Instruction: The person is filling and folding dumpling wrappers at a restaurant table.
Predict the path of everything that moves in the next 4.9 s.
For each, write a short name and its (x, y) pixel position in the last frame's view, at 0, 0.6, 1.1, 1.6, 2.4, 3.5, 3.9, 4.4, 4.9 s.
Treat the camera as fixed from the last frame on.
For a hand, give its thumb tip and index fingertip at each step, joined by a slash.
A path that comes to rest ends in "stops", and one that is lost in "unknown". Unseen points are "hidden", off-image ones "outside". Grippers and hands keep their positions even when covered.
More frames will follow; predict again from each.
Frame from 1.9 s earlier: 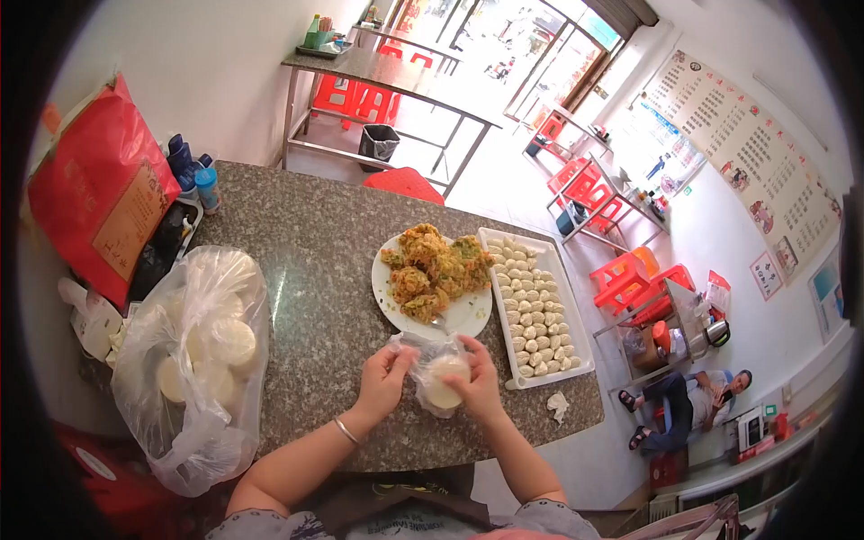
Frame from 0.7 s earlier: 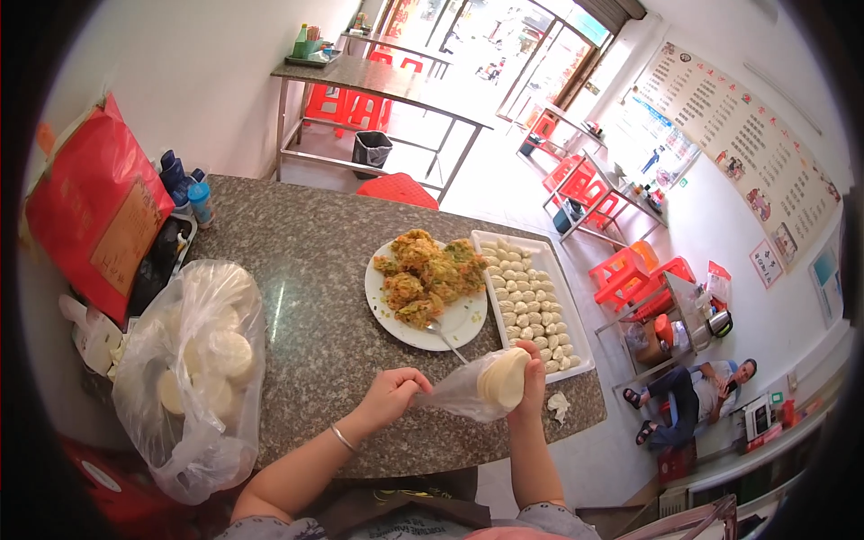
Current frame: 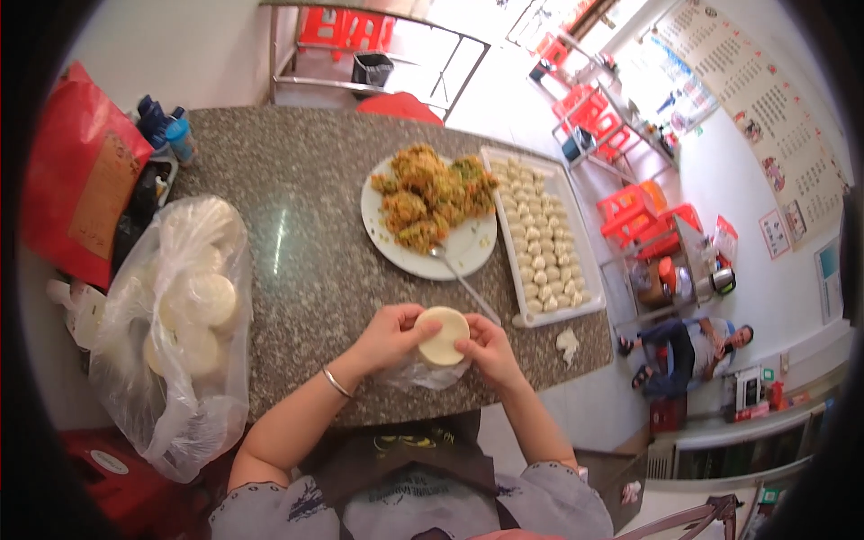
stack of dumpling wrappers: (441, 336) (443, 353) (444, 357) (446, 364) (443, 357) stops
metal spoon: (463, 281) (463, 281) (463, 281) (463, 281) (463, 281) (442, 265) (459, 263) (452, 268) (423, 284)
dumpling wrapper: hidden hidden hidden (449, 356) (454, 349) (407, 302) (409, 296) (409, 291) (412, 287)
left hand: (439, 327)/(437, 322) (438, 354)/(441, 330) unknown
right hand: (456, 341)/(451, 321) (461, 346)/(465, 338) (460, 346)/(461, 338) (466, 350)/(466, 339) (465, 342)/(461, 313) (468, 297)/(462, 281) (479, 300)/(473, 286) (470, 290)/(462, 278) (459, 317)/(447, 301)

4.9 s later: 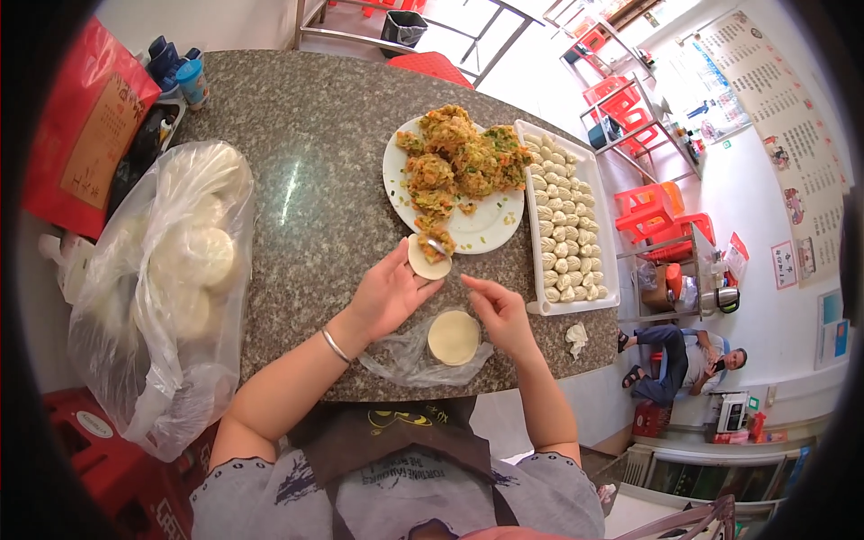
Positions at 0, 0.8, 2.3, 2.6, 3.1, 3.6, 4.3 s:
metal spoon: (452, 263) (461, 246) (436, 260) (431, 269) (453, 245) (457, 237) (455, 234)
dumpling wrapper: (429, 258) (418, 253) (405, 249) (400, 246) (395, 239) (415, 243) (433, 259)
left hand: (403, 238)/(435, 237) (394, 233)/(422, 230) (390, 228)/(410, 226) (377, 221)/(402, 221) (373, 220)/(395, 214) (418, 250)/(413, 223) (432, 273)/(435, 258)
right hand: (474, 295)/(464, 276) (485, 278)/(477, 260) (461, 290)/(449, 273) (462, 301)/(450, 281) (476, 277)/(468, 256) (463, 261)/(461, 246) (450, 259)/(446, 257)

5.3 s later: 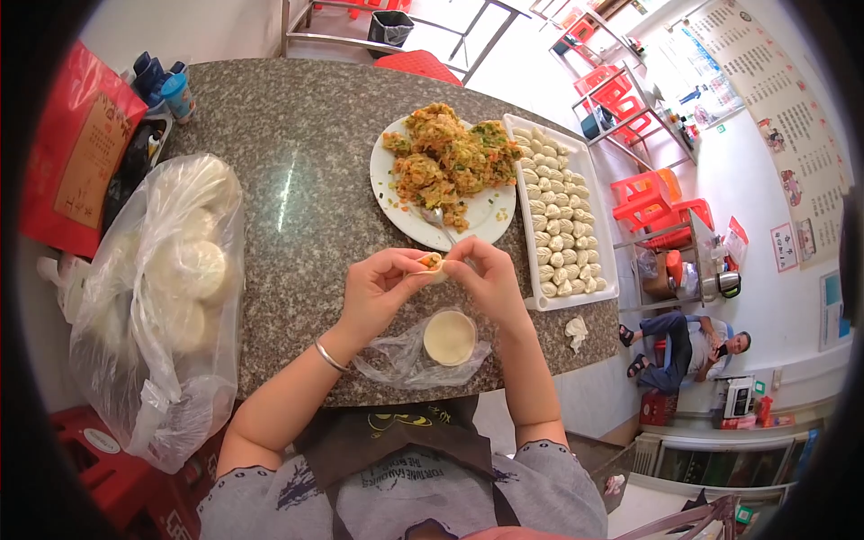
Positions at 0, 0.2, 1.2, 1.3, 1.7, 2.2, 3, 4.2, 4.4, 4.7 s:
left hand: (424, 277)/(421, 264) (426, 277)/(425, 265) (426, 279)/(432, 265) (426, 278)/(429, 266) (425, 276)/(428, 264) (426, 275)/(430, 264) (425, 279)/(431, 270) (414, 258)/(431, 254) (414, 260)/(435, 260) (420, 262)/(430, 253)
right hand: (447, 264)/(447, 259) (444, 267)/(444, 262) (444, 267)/(447, 266) (443, 267)/(446, 264) (445, 266)/(449, 264) (446, 265)/(450, 262) (444, 266)/(446, 263) (445, 258)/(447, 252) (448, 266)/(443, 255) (435, 287)/(435, 262)

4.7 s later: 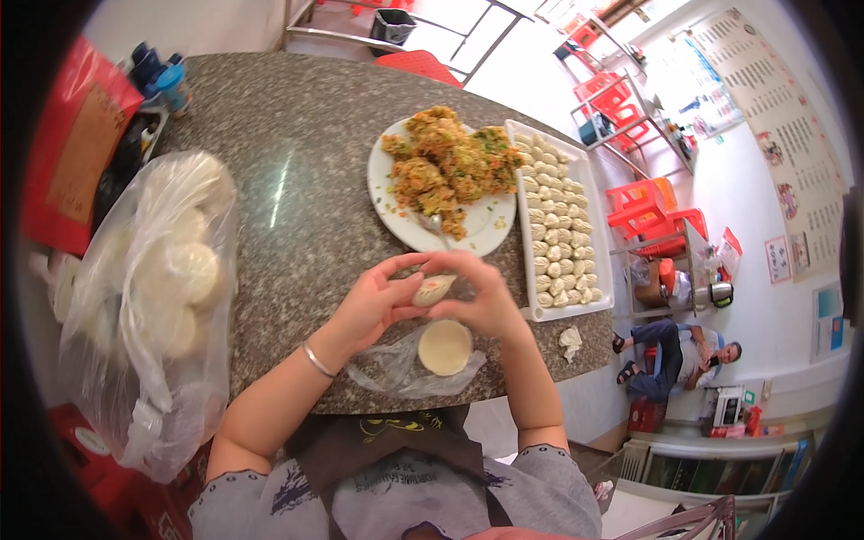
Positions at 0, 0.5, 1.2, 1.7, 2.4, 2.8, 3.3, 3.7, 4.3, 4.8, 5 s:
metal spoon: (444, 239) (444, 239) (444, 239) (473, 240) (435, 255) (434, 248) (430, 248) (421, 271) (424, 263) (442, 237) (444, 238)
dumpling wrapper: (433, 289) (590, 182) hidden hidden hidden hidden hidden hidden hidden hidden hidden
dumpling wrapper: hidden (446, 349) (426, 299) (417, 286) (407, 255) (407, 256) (400, 250) (386, 248) (386, 242) (404, 253) (413, 262)
left hand: (416, 272)/(426, 262) (440, 345)/(443, 326) (415, 284)/(424, 278) (411, 281)/(422, 271) (385, 245)/(408, 235) (387, 246)/(409, 235) (382, 241)/(401, 228) (364, 233)/(388, 225) (365, 229)/(386, 219) (409, 272)/(404, 235) (418, 280)/(414, 240)
right hand: (431, 297)/(431, 272) (583, 180)/(590, 173) (546, 204)/(549, 184) (494, 267)/(488, 247) (467, 292)/(458, 269) (462, 273)/(453, 253) (461, 289)/(449, 264) (456, 302)/(443, 279) (453, 298)/(441, 275) (459, 261)/(457, 245) (435, 276)/(435, 261)

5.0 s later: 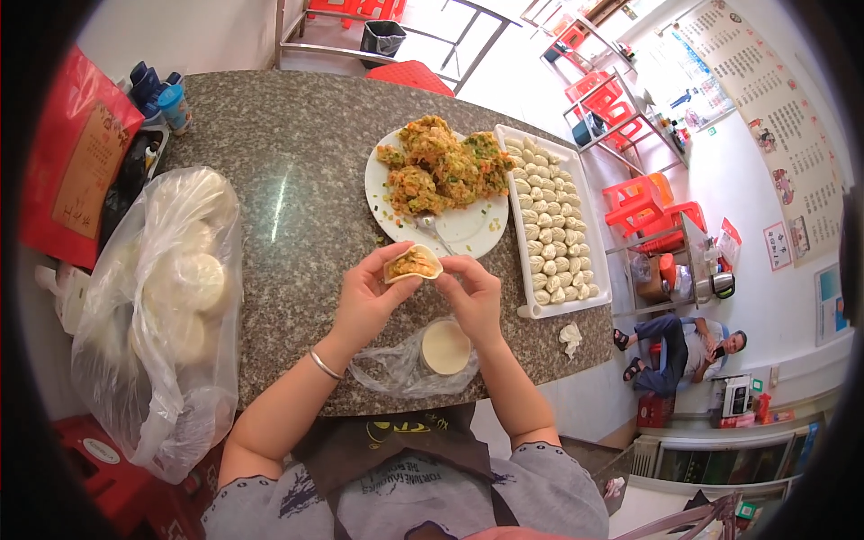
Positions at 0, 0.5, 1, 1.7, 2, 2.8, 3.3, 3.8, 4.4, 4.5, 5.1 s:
dumpling wrapper: (412, 265) (419, 270) (423, 276) (426, 279) (430, 279) (434, 279) (428, 285) stops
left hand: (417, 281)/(412, 244) (417, 284)/(421, 268) (422, 291)/(425, 276) stops

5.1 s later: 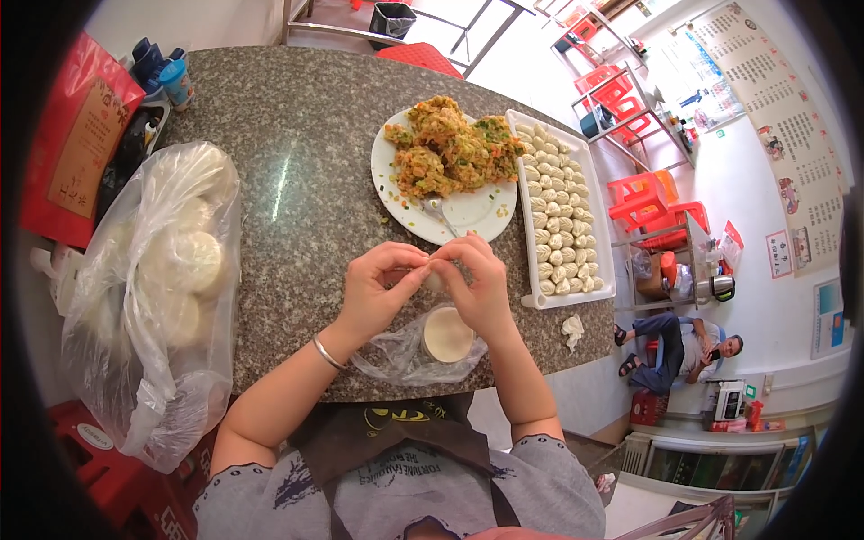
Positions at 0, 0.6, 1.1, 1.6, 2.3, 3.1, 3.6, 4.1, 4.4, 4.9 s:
metal spoon: (447, 223) (447, 223) (447, 223) (447, 223) (447, 223) (447, 223) (457, 229) (404, 245) (437, 254) (474, 289)
dumpling wrapper: (433, 274) (428, 275) (423, 268) (433, 267) (481, 245) (577, 162) hidden hidden hidden hidden
dumpling wrapper: hidden hidden hidden hidden hidden (452, 334) (428, 297) (429, 295) (428, 291) (427, 283)
left hand: (422, 269)/(426, 262) (419, 269)/(422, 259) (416, 259)/(421, 253) (414, 257)/(436, 251) (434, 296)/(437, 275) (447, 328)/(446, 322) (423, 274)/(435, 278) (419, 272)/(437, 275) (414, 264)/(434, 271) (407, 249)/(436, 269)
right hand: (438, 262)/(443, 261) (433, 261)/(437, 260) (429, 255)/(435, 255) (454, 248)/(455, 248) (471, 266)/(476, 232) (575, 162)/(572, 154) (468, 268)/(475, 235) (448, 268)/(438, 250) (476, 287)/(467, 270) (492, 308)/(486, 291)

